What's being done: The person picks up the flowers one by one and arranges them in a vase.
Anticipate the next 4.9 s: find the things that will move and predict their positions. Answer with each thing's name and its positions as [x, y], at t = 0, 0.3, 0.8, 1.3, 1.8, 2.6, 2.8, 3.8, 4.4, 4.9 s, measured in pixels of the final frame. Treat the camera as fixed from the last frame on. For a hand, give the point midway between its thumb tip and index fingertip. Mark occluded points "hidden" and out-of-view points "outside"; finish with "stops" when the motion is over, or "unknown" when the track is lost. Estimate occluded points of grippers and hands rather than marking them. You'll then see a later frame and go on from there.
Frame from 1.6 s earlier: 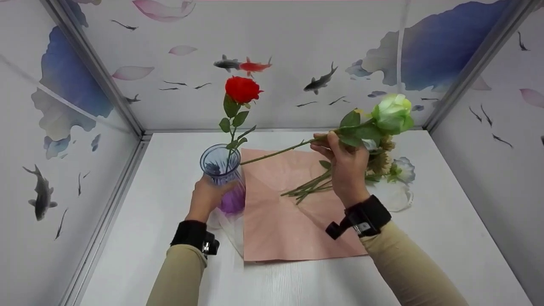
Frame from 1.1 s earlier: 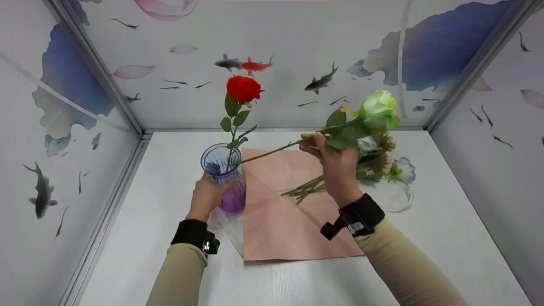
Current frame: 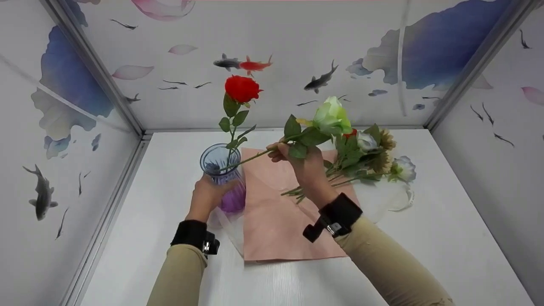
light green rose: [309, 134] [302, 133] [291, 136] [284, 134] [279, 132] [267, 136] [264, 134] [251, 129] [252, 134] [252, 134]
right hand: [280, 146] [274, 146] [265, 150] [261, 149] [256, 149] [249, 151] [247, 149] [250, 153] [272, 160] [286, 161]

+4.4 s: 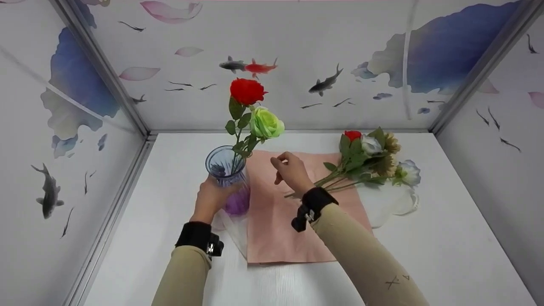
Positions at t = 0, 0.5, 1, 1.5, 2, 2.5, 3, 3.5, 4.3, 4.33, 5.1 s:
right hand: [277, 162] [291, 163] [306, 163] [321, 166] [330, 170] [338, 175] [347, 182] [353, 186] [353, 188] [353, 188] [356, 192]

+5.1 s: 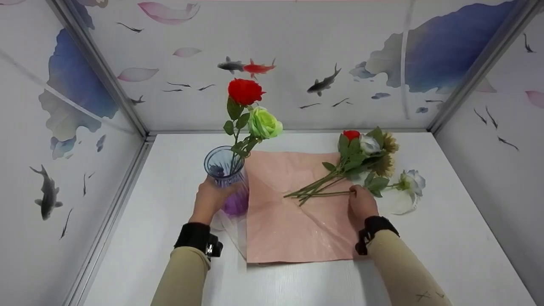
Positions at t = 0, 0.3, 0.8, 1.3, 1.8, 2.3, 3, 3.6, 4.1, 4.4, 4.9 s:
pale blue-white rose: [379, 187] [380, 187] [381, 186] [382, 187] [380, 184] [382, 186] [383, 187] [386, 177] [387, 169] [386, 158] [382, 149]
right hand: [354, 192] [355, 192] [358, 192] [359, 195] [368, 197] [371, 201] [364, 200] [375, 188] [373, 177] [370, 170] [359, 159]

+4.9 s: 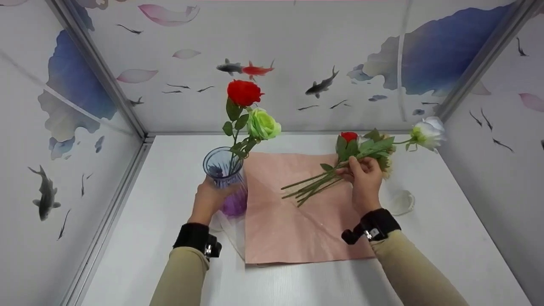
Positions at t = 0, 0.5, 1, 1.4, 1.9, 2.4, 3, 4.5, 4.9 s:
pale blue-white rose: [379, 150] [370, 139] [364, 131] [356, 128] [326, 128] [304, 135] [308, 141] [290, 138] [289, 137]
right hand: [357, 160] [344, 151] [335, 144] [323, 142] [292, 147] [269, 154] [279, 150] [263, 151] [261, 151]

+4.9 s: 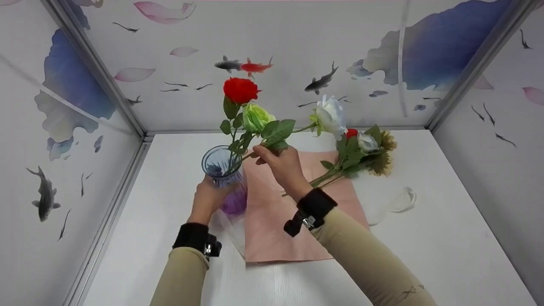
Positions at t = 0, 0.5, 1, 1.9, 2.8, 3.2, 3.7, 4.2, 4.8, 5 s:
pale blue-white rose: [286, 134] [285, 132] [274, 131] [269, 119] [273, 131] stops
right hand: [259, 149] [255, 149] [250, 151] [248, 145] [259, 160] [269, 164] [293, 161] [309, 164] [319, 168] [323, 170]

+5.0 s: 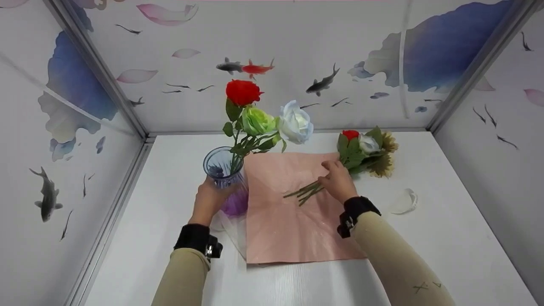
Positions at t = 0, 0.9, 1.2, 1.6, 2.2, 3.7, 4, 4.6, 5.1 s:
dusty yellow sunflower: [371, 167] [371, 167] [371, 167] [371, 167] [371, 167] [379, 178] [375, 171] [377, 165] [388, 153]
left hand: [232, 180] [232, 180] [232, 180] [231, 180] [233, 181] [246, 179] stops
right hand: [324, 172] [341, 181] [344, 183] [346, 187] [341, 187] [359, 184] [362, 179] [369, 171] [374, 159]

